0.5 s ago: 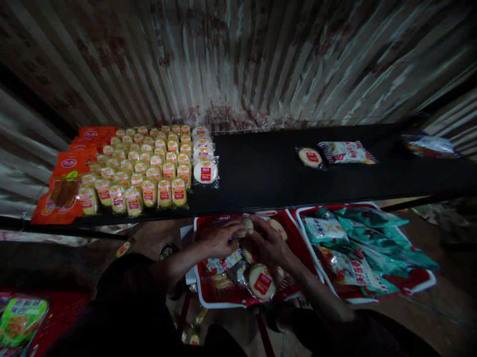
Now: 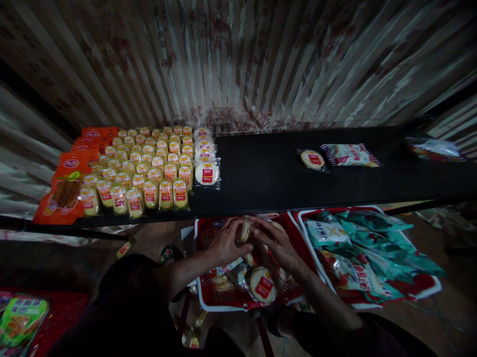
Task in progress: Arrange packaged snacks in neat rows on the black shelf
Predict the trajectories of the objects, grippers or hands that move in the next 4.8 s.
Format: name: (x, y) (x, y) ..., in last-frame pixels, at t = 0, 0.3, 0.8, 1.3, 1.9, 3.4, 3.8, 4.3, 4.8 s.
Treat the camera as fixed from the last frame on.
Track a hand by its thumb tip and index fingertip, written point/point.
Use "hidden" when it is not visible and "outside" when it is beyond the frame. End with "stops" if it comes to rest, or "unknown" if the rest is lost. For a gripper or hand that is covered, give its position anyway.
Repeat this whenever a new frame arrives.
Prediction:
round rice cracker pack with red label: (244, 231) (240, 224) (239, 227) (237, 210) (228, 199) (216, 192) (214, 194) (215, 193) (224, 192)
left hand: (248, 246)/(247, 223) (241, 234)/(243, 220) (237, 232)/(242, 219) (231, 211)/(233, 199) (217, 194)/(220, 187) (198, 188)/(213, 185) (207, 194)/(212, 187) (205, 192)/(215, 186) (212, 201)/(218, 186)
right hand: (255, 229)/(249, 220) (257, 227)/(249, 218) (256, 225)/(250, 218) (254, 213)/(253, 202) (238, 205)/(237, 196) (221, 211)/(217, 196) (217, 214)/(215, 198) (212, 214)/(220, 191) (221, 206)/(224, 191)

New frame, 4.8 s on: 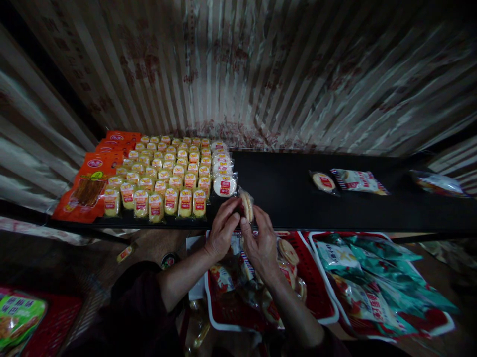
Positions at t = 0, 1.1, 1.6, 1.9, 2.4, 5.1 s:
round rice cracker pack with red label: (247, 206) (238, 206) (231, 199) (228, 198) (224, 194) (224, 198)
left hand: (236, 214)/(242, 200) (227, 217)/(234, 204) (227, 215)/(230, 198) (229, 218)/(230, 198) (228, 220)/(229, 198) unknown
right hand: (244, 220)/(246, 205) (244, 209)/(247, 202) (239, 203)/(239, 196) (236, 202)/(236, 195) (234, 200)/(235, 193) (257, 270)/(250, 257)

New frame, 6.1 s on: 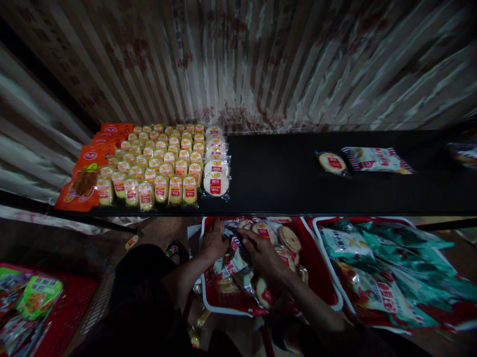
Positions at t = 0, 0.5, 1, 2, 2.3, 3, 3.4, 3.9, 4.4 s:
round rice cracker pack with red label: hidden (234, 230) (243, 226) (262, 208) (263, 207) (246, 218) (246, 239) (240, 214) (249, 215)
left hand: (226, 239)/(223, 225) (227, 228)/(234, 219) (236, 215)/(234, 205) (253, 213)/(255, 209) (250, 220)/(254, 205) (239, 207)/(238, 198) (247, 226)/(245, 224) (233, 208)/(224, 208) (245, 224)/(237, 222)
right hand: (242, 239)/(235, 230) (238, 232)/(237, 219) (250, 224)/(242, 217) (261, 222)/(257, 197) (269, 212)/(261, 198) (254, 216)/(243, 211) (250, 234)/(240, 230) (255, 216)/(250, 203) (259, 203)/(258, 197)

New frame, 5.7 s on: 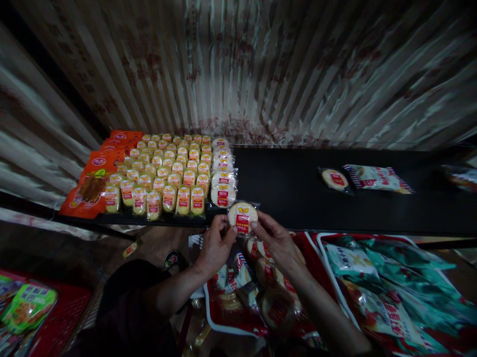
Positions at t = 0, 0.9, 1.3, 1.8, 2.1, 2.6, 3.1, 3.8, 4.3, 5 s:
round rice cracker pack with red label: (242, 218) (223, 203) (221, 199) (221, 195) (220, 193) (220, 191) (220, 191) (220, 196) (222, 202) (222, 202)
left hand: (236, 227)/(232, 222) (219, 222)/(220, 204) (223, 227)/(229, 208) (225, 227)/(226, 210) (223, 225)/(226, 207) (225, 223)/(227, 203) (225, 220)/(227, 200) (226, 224)/(230, 203) (243, 245)/(252, 236) (254, 257)/(254, 236)
right hand: (251, 222)/(248, 212) (231, 207)/(231, 203) (231, 206)/(231, 203) (231, 191)/(237, 180) (227, 188)/(235, 177) (227, 186)/(235, 175) (227, 185)/(236, 173) (230, 189)/(238, 178) (260, 224)/(256, 209) (267, 250)/(264, 237)

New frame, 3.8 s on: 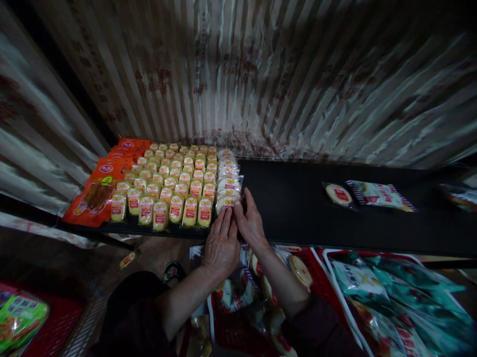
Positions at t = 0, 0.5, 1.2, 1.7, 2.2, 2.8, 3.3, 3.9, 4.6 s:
round rice cracker pack with red label: hidden hidden (261, 260) (267, 261) (272, 263) (268, 262) (269, 262) (265, 264) (286, 275)
left hand: (233, 237)/(237, 216) (251, 261)/(260, 252) (260, 273)/(259, 251) (260, 260)/(267, 253) (274, 273)/(276, 257) (265, 270)/(268, 265) (271, 262)/(271, 261) (262, 267)/(268, 261) (279, 273)/(281, 268)
right hand: (237, 201)/(244, 190) (269, 239)/(264, 223) (274, 265)/(269, 251) (272, 266)/(266, 252) (273, 272)/(271, 252) (279, 261)/(276, 247) (282, 260)/(275, 251) (277, 267)/(270, 254) (301, 272)/(292, 272)

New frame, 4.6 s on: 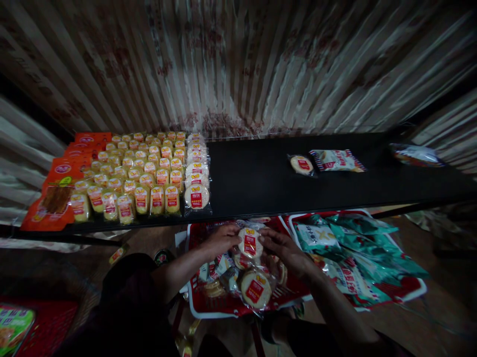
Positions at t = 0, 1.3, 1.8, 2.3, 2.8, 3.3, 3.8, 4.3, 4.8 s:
round rice cracker pack with red label: (250, 243) (246, 195) (252, 193) (253, 185) (241, 186) (237, 182) (229, 169) (234, 169) (233, 164)
left hand: (244, 242)/(247, 238) (236, 196)/(231, 185) (241, 198)/(244, 193) (258, 195)/(254, 188) (239, 189)/(242, 183) (229, 180)/(237, 176) (219, 167)/(231, 165) (232, 177)/(229, 164) (230, 178)/(234, 163)
right hand: (261, 238)/(256, 239) (258, 200)/(251, 188) (265, 201)/(257, 185) (260, 202)/(258, 181) (256, 203)/(248, 189) (253, 196)/(247, 184) (238, 180)/(237, 167) (239, 173)/(232, 168) (240, 165)/(236, 165)

